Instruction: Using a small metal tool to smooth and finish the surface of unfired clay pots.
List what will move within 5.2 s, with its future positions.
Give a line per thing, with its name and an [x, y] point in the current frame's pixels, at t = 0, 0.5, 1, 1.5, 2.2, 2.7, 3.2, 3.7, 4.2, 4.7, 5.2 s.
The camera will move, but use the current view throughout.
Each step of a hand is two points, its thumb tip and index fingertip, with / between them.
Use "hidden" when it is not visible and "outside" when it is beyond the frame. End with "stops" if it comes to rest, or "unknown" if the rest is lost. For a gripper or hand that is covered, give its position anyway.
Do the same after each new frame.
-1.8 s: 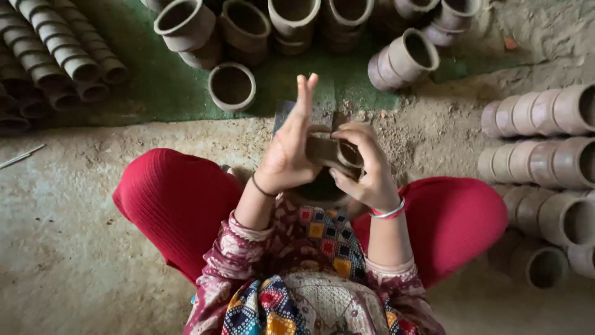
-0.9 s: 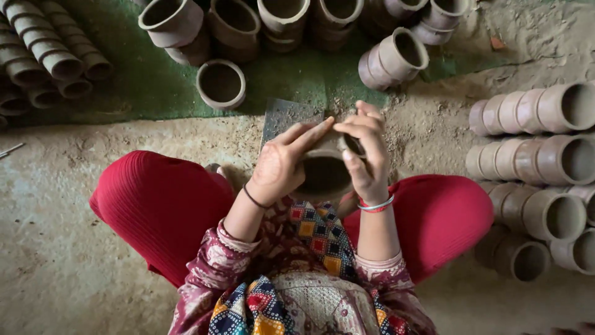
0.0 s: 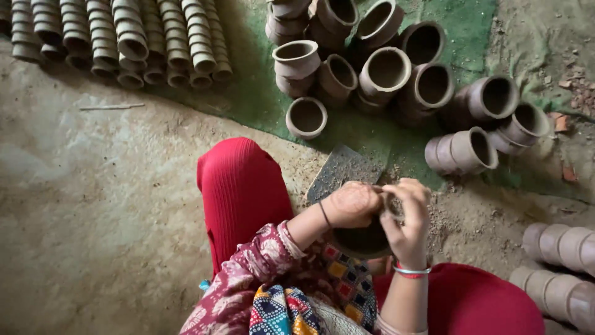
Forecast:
unfired clay pot: [361, 228] [407, 185] [396, 196] [407, 182] [395, 203] [392, 184] [372, 212] [391, 186] [400, 181] [414, 195] [406, 215]
small metal ring tool: [394, 207] [462, 203] [438, 204] [466, 199] [434, 201] [458, 204] [397, 197] hidden hidden hidden [457, 194]
left hand: [365, 214]/[373, 207] [382, 189]/[382, 145] [366, 187]/[394, 152] [373, 190]/[385, 146] [366, 191]/[409, 167] [357, 174]/[380, 141] [370, 193]/[389, 180] [384, 176]/[381, 145] [366, 151]/[384, 153] [384, 161]/[396, 170] [395, 183]/[393, 195]
right hand: [382, 207]/[387, 191] [435, 197]/[472, 188] [425, 208]/[436, 187] [435, 194]/[471, 181] [429, 201]/[431, 183] [455, 214]/[470, 187] [387, 205]/[388, 183] [430, 178]/[421, 158] [464, 195]/[469, 174] [460, 196]/[452, 171] [460, 203]/[468, 180]

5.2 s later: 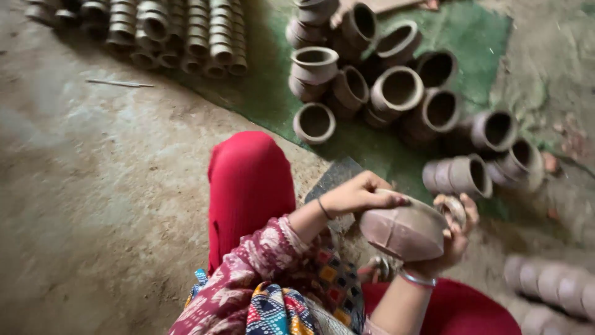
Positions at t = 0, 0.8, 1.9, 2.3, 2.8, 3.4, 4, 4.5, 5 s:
unfired clay pot: [403, 228] [391, 192] [398, 194] [417, 217] [398, 200] [388, 186] [386, 191] [394, 187] [386, 181]
small metal ring tool: [454, 213] [406, 216] [443, 229] [456, 233] [411, 223] [402, 230] [440, 220] [422, 209] [423, 217]
left hand: [398, 197]/[393, 208] [390, 183]/[380, 205] [366, 174]/[359, 189] [405, 213]/[394, 216] [397, 198]/[379, 211] [362, 163]/[357, 189] [357, 151]/[373, 159] [369, 163]/[382, 182] [356, 151]/[372, 160]
right hand: [456, 221]/[465, 200] [385, 215]/[422, 200] [436, 222]/[441, 200] [453, 240]/[484, 223] [389, 223]/[426, 203] [384, 235]/[415, 212] [435, 236]/[455, 205] [395, 210]/[402, 189] [416, 225]/[455, 203]

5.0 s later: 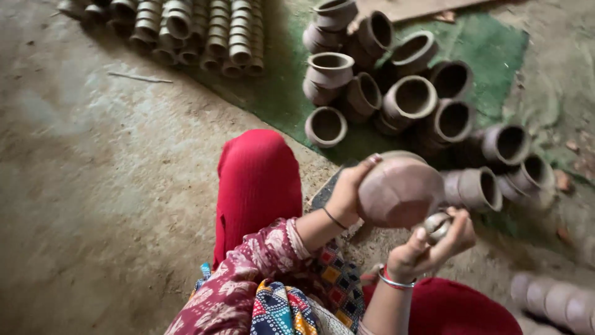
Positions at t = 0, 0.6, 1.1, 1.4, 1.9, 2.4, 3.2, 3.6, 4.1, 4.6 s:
unfired clay pot: [400, 190] [392, 172] [395, 173] [399, 180] [396, 175] [399, 177] [398, 177] [399, 181] [396, 181] [396, 191]
small metal ring tool: [437, 227] [458, 228] [432, 205] [419, 209] [424, 204] [437, 207] [388, 212] [398, 213] [444, 218] [410, 226]
left hand: [372, 158]/[387, 167] [353, 141]/[373, 142] [358, 144]/[377, 144] [364, 148]/[385, 149] [355, 148]/[389, 149] [354, 153]/[377, 151] [360, 152]/[375, 153] [361, 153]/[380, 151] [359, 152]/[381, 154] [366, 160]/[382, 160]
right hand: [429, 235]/[470, 215] [459, 235]/[472, 215] [402, 214]/[457, 193] [392, 214]/[434, 202] [405, 209]/[456, 194] [420, 207]/[465, 201] [363, 214]/[408, 207] [375, 224]/[413, 206] [423, 229]/[466, 206] [388, 222]/[426, 211]

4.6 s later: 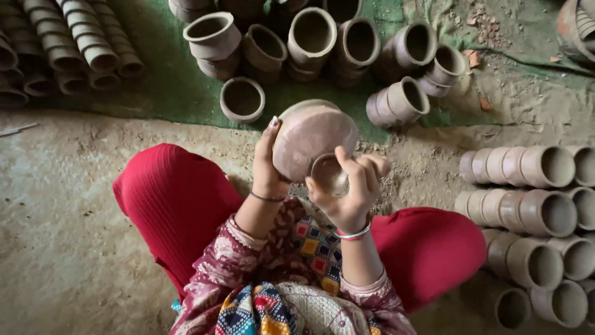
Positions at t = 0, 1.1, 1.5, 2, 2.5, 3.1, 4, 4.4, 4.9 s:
unfired clay pot: [314, 141] [303, 119] [298, 120] [292, 122] [295, 129] [342, 143] [338, 177] [325, 145] [320, 141]
small metal ring tool: [330, 174] [307, 153] [354, 161] [309, 185] [337, 132] [402, 155] [397, 140] [303, 173] [341, 155]
left hand: [271, 124]/[289, 117] [253, 116]/[276, 106] [250, 116]/[274, 104] [251, 117]/[280, 101] [248, 114]/[284, 98] [305, 141]/[329, 132] [320, 157]/[319, 162] [302, 121]/[318, 138] [293, 118]/[309, 129]
right hand: [308, 180]/[339, 152] [282, 169]/[314, 136] [341, 163]/[361, 144] [294, 197]/[319, 167] [328, 152]/[340, 111] [421, 167]/[408, 133] [427, 138]/[384, 130] [292, 186]/[318, 158] [335, 165]/[360, 130]

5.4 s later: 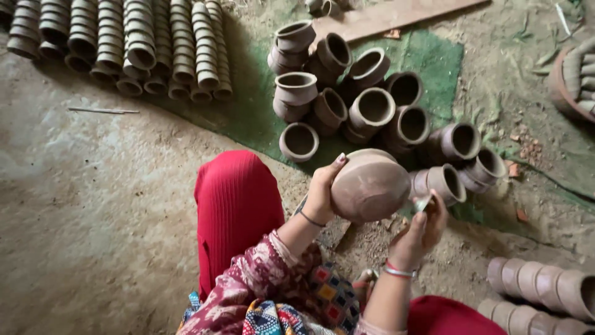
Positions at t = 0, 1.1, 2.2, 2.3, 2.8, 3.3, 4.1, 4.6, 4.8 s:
unfired clay pot: [370, 185] [366, 180] [394, 202] [392, 200] [376, 189] [375, 186] [387, 205] [397, 202] [393, 199]
small metal ring tool: [424, 204] [406, 208] [416, 226] [420, 225] [403, 226] [391, 218] hidden hidden hidden
left hand: [342, 156]/[357, 166] [328, 162]/[348, 159] [370, 221]/[378, 194] [374, 221]/[380, 195] [367, 197]/[365, 197] [366, 216]/[372, 193] [388, 229]/[395, 205] [361, 232]/[382, 215] [372, 231]/[373, 224]
right hand: [418, 212]/[427, 194] [393, 218]/[422, 195] [407, 236]/[433, 209] [396, 237]/[435, 210] [386, 235]/[421, 216] [373, 216]/[402, 201] [378, 218]/[407, 198] [409, 218]/[394, 199] [427, 216]/[412, 195]

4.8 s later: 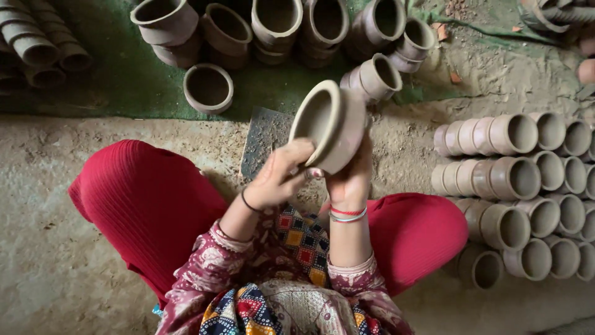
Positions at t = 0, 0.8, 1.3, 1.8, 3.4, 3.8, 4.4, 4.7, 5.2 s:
unfired clay pot: [328, 128] [319, 137] [312, 127] [325, 131] [507, 219] [472, 268] [464, 270] [493, 226] hidden
small metal ring tool: hidden hidden [346, 129] hidden hidden hidden [249, 148] [258, 164] [311, 151]
left hand: [315, 173]/[314, 165] [328, 182]/[337, 147] [309, 149]/[312, 146] [323, 173]/[326, 156] unknown
right hand: [367, 133]/[349, 115] [349, 139]/[331, 122] [360, 130]/[339, 117] [312, 163]/[333, 110] [460, 235]/[482, 253] [450, 260]/[463, 271] [442, 265]/[453, 275] [477, 250]/[501, 250] [308, 162]/[306, 149]

